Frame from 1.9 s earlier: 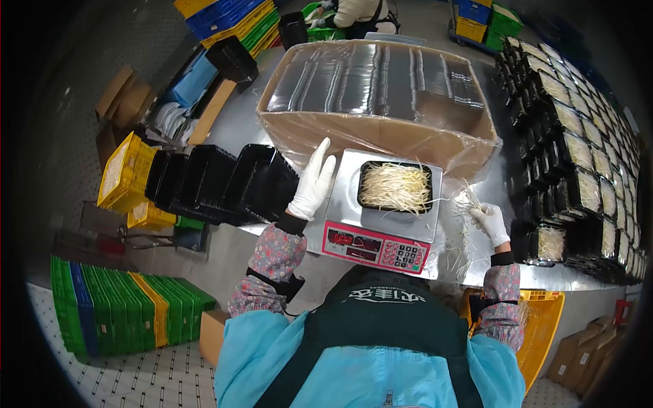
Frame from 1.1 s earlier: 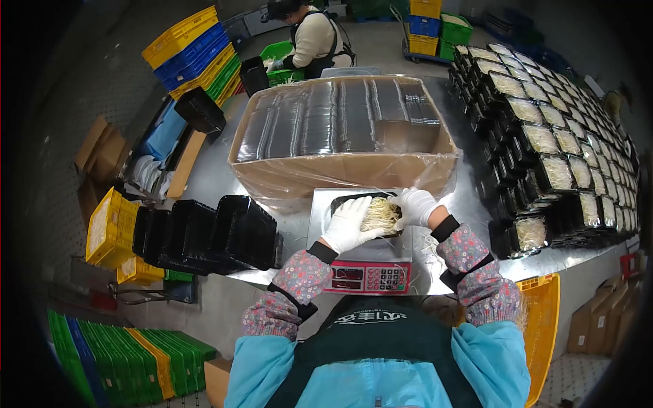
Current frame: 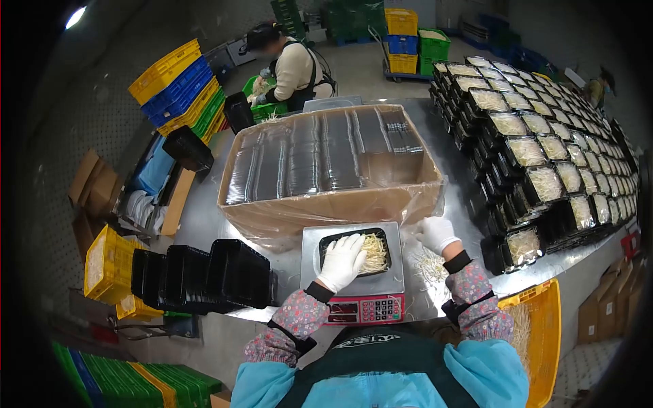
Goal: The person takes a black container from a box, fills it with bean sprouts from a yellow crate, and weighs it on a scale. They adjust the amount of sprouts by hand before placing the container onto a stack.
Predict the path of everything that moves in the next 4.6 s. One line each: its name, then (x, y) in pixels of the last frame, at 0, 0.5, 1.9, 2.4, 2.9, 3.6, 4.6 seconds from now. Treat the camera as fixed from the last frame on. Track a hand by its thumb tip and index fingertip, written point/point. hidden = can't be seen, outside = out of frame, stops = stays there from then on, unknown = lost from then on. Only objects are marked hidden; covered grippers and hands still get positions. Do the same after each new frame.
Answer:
black plastic container: (355, 253) (355, 253) (355, 254) (358, 253) (360, 253) (369, 250) (535, 240)
clear plastic lid: hidden hidden (355, 250) (359, 250) (360, 251) (369, 249) (536, 238)
left hand: (363, 255)/(362, 238) (364, 253)/(362, 235) (274, 255)/(266, 241) (333, 261)/(327, 240) (329, 242)/(332, 238) (341, 270)/(340, 264) (324, 257)/(321, 244)
right hand: (412, 233)/(413, 231) (379, 180)/(380, 179) (363, 267)/(348, 230) (389, 242)/(392, 218) (381, 229)/(383, 232) (397, 270)/(407, 269) (528, 270)/(521, 273)

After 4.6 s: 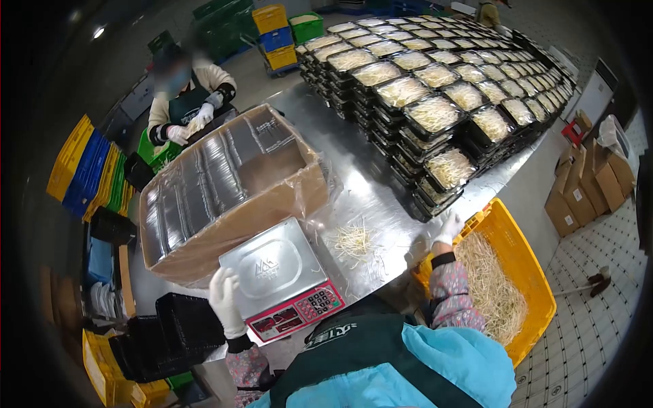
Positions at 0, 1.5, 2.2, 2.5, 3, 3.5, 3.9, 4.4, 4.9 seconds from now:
black plastic container: (191, 321) (193, 249) (359, 218) stops
left hand: (228, 280)/(223, 269) (191, 274)/(191, 279) (454, 256)/(463, 237) (492, 284)/(497, 274) unknown
right hand: (456, 204)/(451, 210) (438, 200)/(454, 180) (535, 322)/(548, 321) (510, 310)/(523, 313) (514, 304)/(523, 303) (510, 313)/(517, 309) (517, 289)/(533, 267) (479, 304)/(479, 295) (482, 298)/(490, 284)

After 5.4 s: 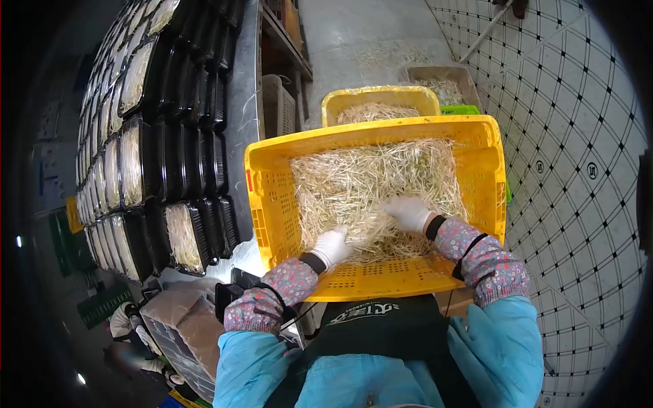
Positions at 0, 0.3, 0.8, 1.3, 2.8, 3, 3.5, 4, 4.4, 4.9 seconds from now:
black plastic container: (228, 301) (228, 301) (228, 301) (228, 301) (226, 306) (227, 307) (231, 300) (217, 369) (241, 379) (249, 389)
handful of bean sprouts: hidden hidden hidden (356, 222) (352, 225) (343, 215) (352, 213) (260, 315) (239, 399) (246, 396)
left hand: (350, 249)/(346, 224) (339, 246)/(344, 225) (347, 187)/(331, 165) (352, 250)/(336, 208) (216, 318)/(205, 314) (221, 327)/(209, 331) (236, 323)/(236, 322) (222, 374)/(205, 378) (244, 387)/(232, 384) (250, 391)/(238, 392)
right hand: (398, 220)/(381, 204) (377, 172)/(373, 156) (361, 185)/(372, 158) (377, 237)/(368, 201) (350, 251)/(339, 202) (357, 233)/(348, 189) (370, 229)/(358, 186) (288, 297)/(251, 279) (244, 387)/(231, 387) (258, 390)/(238, 386)

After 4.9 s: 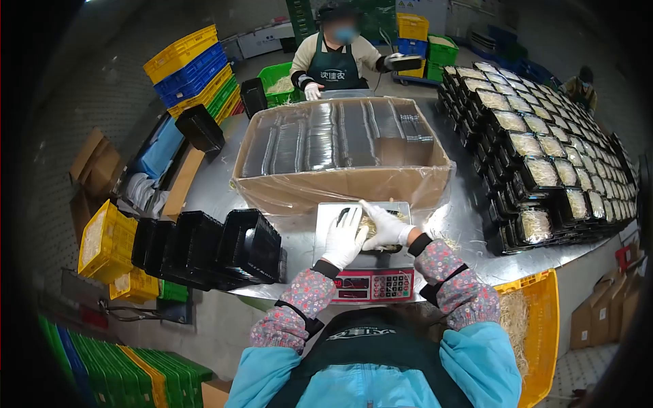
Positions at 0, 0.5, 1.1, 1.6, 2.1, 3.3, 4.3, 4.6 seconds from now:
left hand: (366, 231)/(358, 209) (369, 227)/(364, 210) (330, 213)/(321, 198) (377, 229)/(369, 210) (365, 225)/(360, 207) (375, 227)/(373, 213) (378, 227)/(371, 207) (365, 218)/(357, 201)
right hand: (367, 244)/(363, 212) (402, 217)/(404, 218) (453, 236)/(452, 230) (395, 217)/(393, 208) (445, 222)/(441, 214) (367, 218)/(375, 205) (374, 160)/(378, 160) (380, 156)/(382, 156)

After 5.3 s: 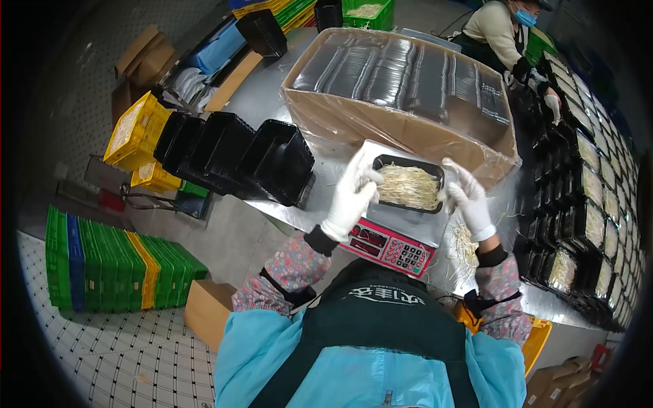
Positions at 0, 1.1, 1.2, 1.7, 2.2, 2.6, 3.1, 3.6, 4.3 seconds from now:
black plastic container: (407, 185) (408, 186) (408, 186) (463, 241) (573, 268) stops
black plastic container: (279, 161) (279, 161) (279, 161) (279, 161) (279, 161) (277, 162) (277, 162) (495, 205) (497, 240)
clear plastic lid: (408, 186) (408, 185) (408, 185) (465, 240) (575, 268) stops
handful of bean sprouts: (407, 187) (408, 187) (407, 187) (462, 241) (574, 268) stops
left hand: (373, 183)/(364, 151) (376, 184)/(373, 180) (374, 193)/(375, 192) (437, 215)/(443, 208) (485, 226)/(489, 219) (308, 140)/(288, 124) (280, 158)/(274, 157) (483, 225)/(488, 221) (500, 356)/(509, 351)
right hand: (450, 185)/(448, 160) (437, 186)/(443, 188) (433, 204)/(442, 203) (488, 243)/(494, 232) (576, 278)/(574, 288) (565, 297)/(559, 295) (538, 314)/(538, 309) (499, 334)/(500, 328) (457, 395)/(449, 405)

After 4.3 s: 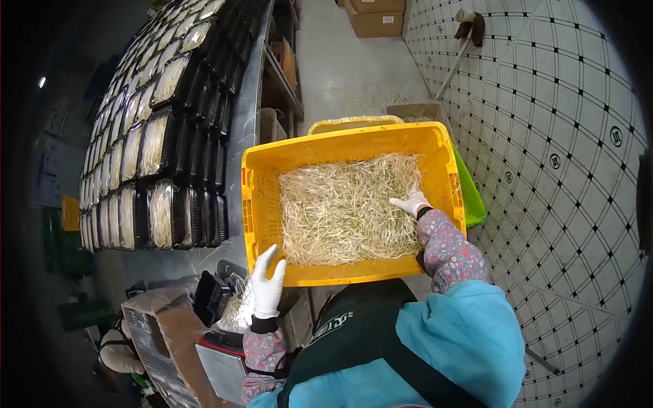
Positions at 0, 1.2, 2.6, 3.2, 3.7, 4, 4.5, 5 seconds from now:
handful of bean sprouts: hidden hidden hidden hidden hidden (392, 240) (399, 185) (383, 182)
left hand: (282, 263)/(273, 248) (359, 192)/(372, 203) (328, 209)/(318, 201) (357, 203)/(350, 197) (382, 199)/(373, 181) (385, 260)/(387, 225) (382, 201)/(384, 173) (364, 187)/(360, 173)
right hand: (392, 200)/(415, 186) (393, 197)/(406, 175) (380, 199)/(382, 181) (405, 208)/(406, 193) (387, 197)/(399, 180) (402, 261)/(396, 224) (417, 200)/(413, 171) (406, 189)/(410, 171)

